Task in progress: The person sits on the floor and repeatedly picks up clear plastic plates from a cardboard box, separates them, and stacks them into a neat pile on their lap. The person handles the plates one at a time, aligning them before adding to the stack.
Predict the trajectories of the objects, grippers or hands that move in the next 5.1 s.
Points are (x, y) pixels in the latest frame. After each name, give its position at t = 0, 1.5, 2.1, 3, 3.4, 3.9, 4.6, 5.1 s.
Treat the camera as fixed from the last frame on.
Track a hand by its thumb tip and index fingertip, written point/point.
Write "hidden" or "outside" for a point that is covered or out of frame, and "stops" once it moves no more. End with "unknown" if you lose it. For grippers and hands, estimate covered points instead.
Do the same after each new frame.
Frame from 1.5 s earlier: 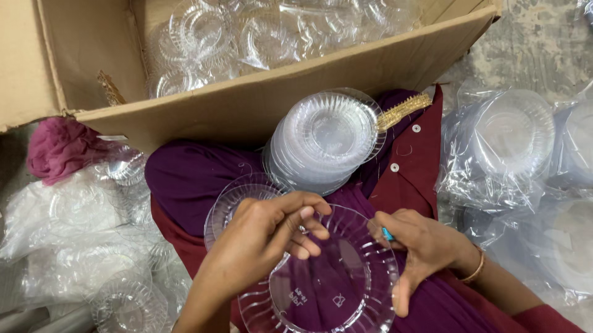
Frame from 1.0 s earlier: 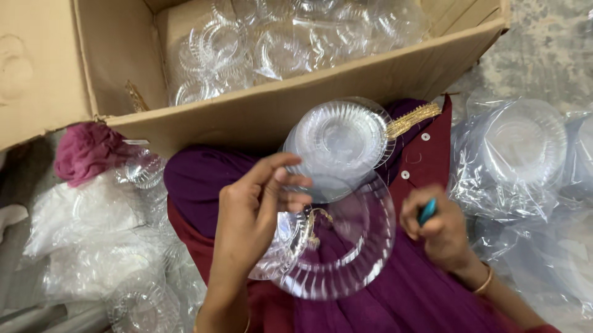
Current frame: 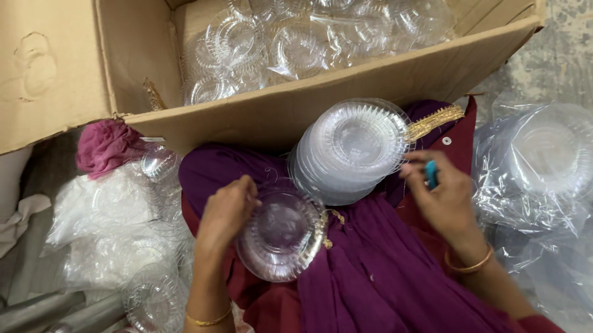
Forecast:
blue craft knife: (431, 174) (429, 177) (436, 162) (407, 177) (400, 178) (391, 179) (387, 171) (392, 175)
clear plastic plate: (281, 231) (344, 152) (353, 151) (341, 142) (334, 141) (329, 140) (333, 130) (343, 127)
left hand: (257, 196)/(250, 187) (326, 174)/(325, 146) (336, 174)/(349, 153) (331, 169)/(320, 138) (328, 165)/(315, 137) (327, 166)/(310, 140) (334, 159)/(314, 132) (351, 157)/(328, 128)
right hand: (404, 167)/(410, 155) (418, 172)/(408, 164) (406, 155)/(403, 136) (378, 206)/(401, 178) (377, 199)/(391, 167) (357, 202)/(383, 169) (350, 193)/(380, 170) (360, 190)/(389, 173)

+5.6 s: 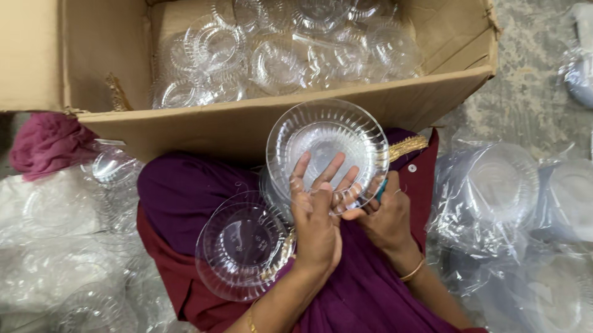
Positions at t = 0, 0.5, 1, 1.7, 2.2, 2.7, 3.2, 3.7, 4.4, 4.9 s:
blue craft knife: (381, 189) (378, 191) (367, 195) (386, 183) (371, 194) (396, 165) (347, 190) (395, 156) (368, 151) (369, 197)
tall stack of clear plates: (320, 171) (320, 171) (320, 171) (320, 171) (320, 171) (320, 171) (320, 171) (320, 171) (319, 173) (323, 224)
clear plastic plate: (327, 158) (326, 158) (321, 154) (324, 155) (319, 150) (345, 155) (323, 160) hidden hidden hidden
clear plastic plate: (246, 246) (246, 246) (246, 246) (246, 246) (246, 246) (236, 231) (240, 222) (253, 209) hidden hidden
left hand: (324, 183)/(308, 154) (321, 183)/(307, 155) (327, 180)/(302, 153) (321, 183)/(319, 169) (320, 181)/(318, 166) (218, 202)/(216, 196) (201, 178)/(206, 179) (215, 177)/(212, 183) (275, 143)/(281, 160) (307, 176)/(309, 178)
right hand: (344, 213)/(370, 181) (344, 216)/(371, 189) (348, 207)/(364, 190) (345, 213)/(378, 180) (357, 202)/(361, 190) (374, 169)/(391, 155) (314, 192)/(314, 174) (385, 148)/(397, 140) (341, 157)/(341, 135) (336, 213)/(353, 173)

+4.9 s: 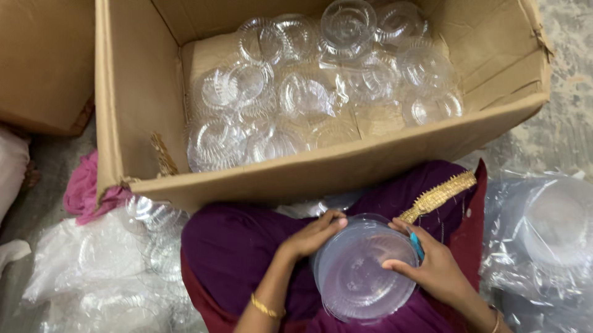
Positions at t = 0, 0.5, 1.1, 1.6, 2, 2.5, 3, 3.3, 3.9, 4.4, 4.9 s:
blue craft knife: (417, 246) (425, 226) (457, 173) (369, 58) (416, 42) (382, 61) (406, 45) (421, 37) (407, 42) (396, 43) (441, 34)
tall stack of clear plates: (365, 268) (367, 250) (359, 200) stops
small bunch of clear plates: hidden hidden hidden (318, 83) (373, 24) (330, 66) (362, 31) (380, 7) (364, 39) (352, 39) (396, 9)
left hand: (346, 218)/(345, 215) (271, 98)/(277, 92) (287, 113)/(264, 78) (297, 54)/(286, 57) (266, 18)/(275, 41) (280, 17)/(308, 35) (272, 59)/(271, 47) (262, 18)/(268, 3) (261, 122)/(248, 88) (264, 72)/(277, 62) (150, 160)/(188, 154)
right hand: (383, 264)/(396, 217) (414, 205)/(394, 207) (435, 180)/(424, 163) (343, 65)/(342, 61) (391, 27)/(387, 27) (353, 67)/(354, 60) (382, 30)/(381, 34) (401, 16)/(400, 21) (384, 35)/(386, 41) (371, 35)/(370, 32) (424, 13)/(423, 19)

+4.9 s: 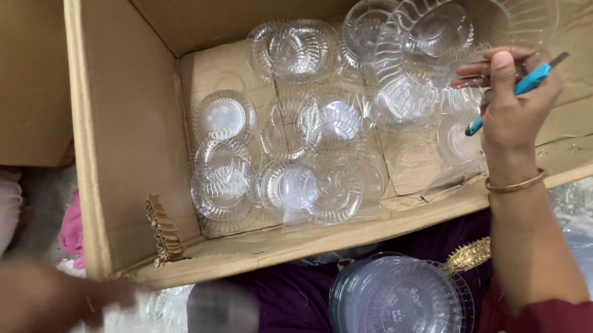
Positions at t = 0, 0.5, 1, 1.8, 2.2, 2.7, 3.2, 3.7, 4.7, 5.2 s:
blue craft knife: (524, 88) (508, 90) (520, 92) (523, 92) (468, 103) (504, 50) (509, 54) (461, 83) (434, 98) (460, 90)
small bunch of clear plates: (459, 46) (447, 51) (457, 51) (446, 61) (417, 108) (424, 37) (434, 44) (406, 63) (368, 104) (399, 87)
clear plastic bag: (329, 180) (329, 180) (357, 186) (341, 100) (409, 140) (438, 156) stops
left hand: (142, 278)/(189, 254) (321, 113)/(313, 96) (374, 171)/(361, 162) (296, 46)/(300, 48) (352, 45)/(384, 55) (268, 39)/outside outside (300, 82)/(308, 64) (317, 140)/(318, 128) (305, 132)/(311, 129)
right hand: (502, 58)/(496, 61) (487, 59)/(482, 63) (497, 60)/(494, 62) (501, 61)/(502, 57) (443, 83)/(435, 85) (470, 21)/(467, 21) (476, 25)/(469, 26) (444, 53)/(439, 52) (392, 97)/(392, 86) (420, 74)/(415, 67)

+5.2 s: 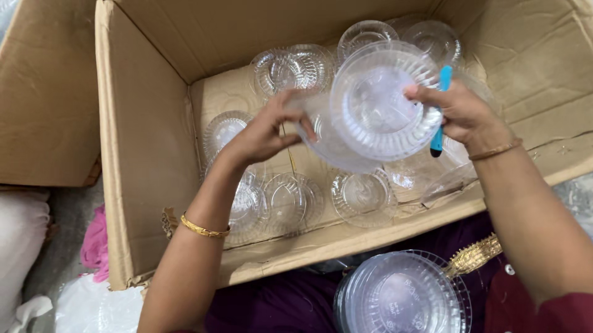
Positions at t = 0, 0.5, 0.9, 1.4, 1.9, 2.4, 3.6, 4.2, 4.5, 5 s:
blue craft knife: (442, 102) (415, 117) (428, 116) (417, 140) (464, 109) (526, 250) outside outside outside outside
tall stack of clear plates: (399, 296) (399, 296) (399, 296) (399, 296) (399, 296) (391, 302) outside outside stops
small bunch of clear plates: (387, 102) (355, 131) (369, 119) (368, 162) (397, 124) (448, 276) outside outside (517, 329) (450, 331)
left hand: (303, 145)/(309, 142) (308, 172)/(318, 146) (292, 188)/(298, 182) (312, 145)/(325, 132) unknown
right hand: (404, 89)/(401, 83) (373, 115)/(372, 104) (381, 102)/(382, 98) (373, 127)/(364, 111) (419, 102)/(416, 72) (484, 253)/(469, 214) outside/(454, 332) outside/(520, 303) (553, 309)/(530, 286) (494, 319)/(477, 310)

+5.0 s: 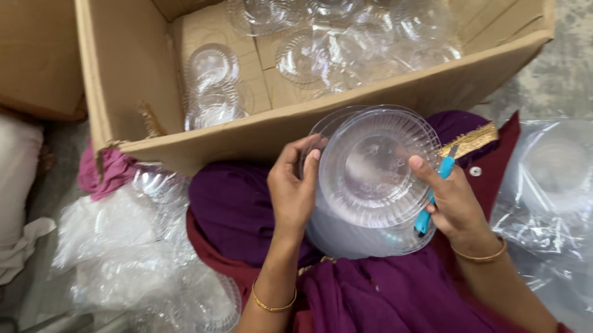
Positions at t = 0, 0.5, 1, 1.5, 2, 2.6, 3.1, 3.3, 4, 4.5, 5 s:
blue craft knife: (439, 183) (379, 185) (290, 211) (455, 200) (428, 239) (428, 253) (440, 284) (439, 264) (457, 249) (502, 214) (479, 193)
small bunch of clear plates: (375, 166) (309, 195) (262, 253) (266, 249) stops
clear plastic plate: hidden (162, 199) (104, 189) (331, 277) (383, 303) (384, 309) (371, 308) (376, 308) (376, 247) (411, 179) (408, 179)
left hand: (314, 152)/(313, 138) (100, 227)/(111, 204) (100, 227)/(58, 204) (307, 220)/(321, 208) (402, 245)/(398, 258) (408, 256)/(400, 269) (386, 252)/(384, 268) (385, 248)/(384, 267) (348, 192)/(360, 192) (335, 196)/(345, 175) (264, 213)/(255, 190)
right hand: (417, 163)/(408, 167) (336, 183)/(336, 184) (279, 220)/(285, 199) (455, 192)/(434, 177) (437, 240)/(413, 247) (436, 254)/(423, 265) (446, 283)/(424, 285) (448, 268)/(428, 275) (444, 248)/(419, 229) (471, 187)/(455, 177) (453, 188)/(466, 180)

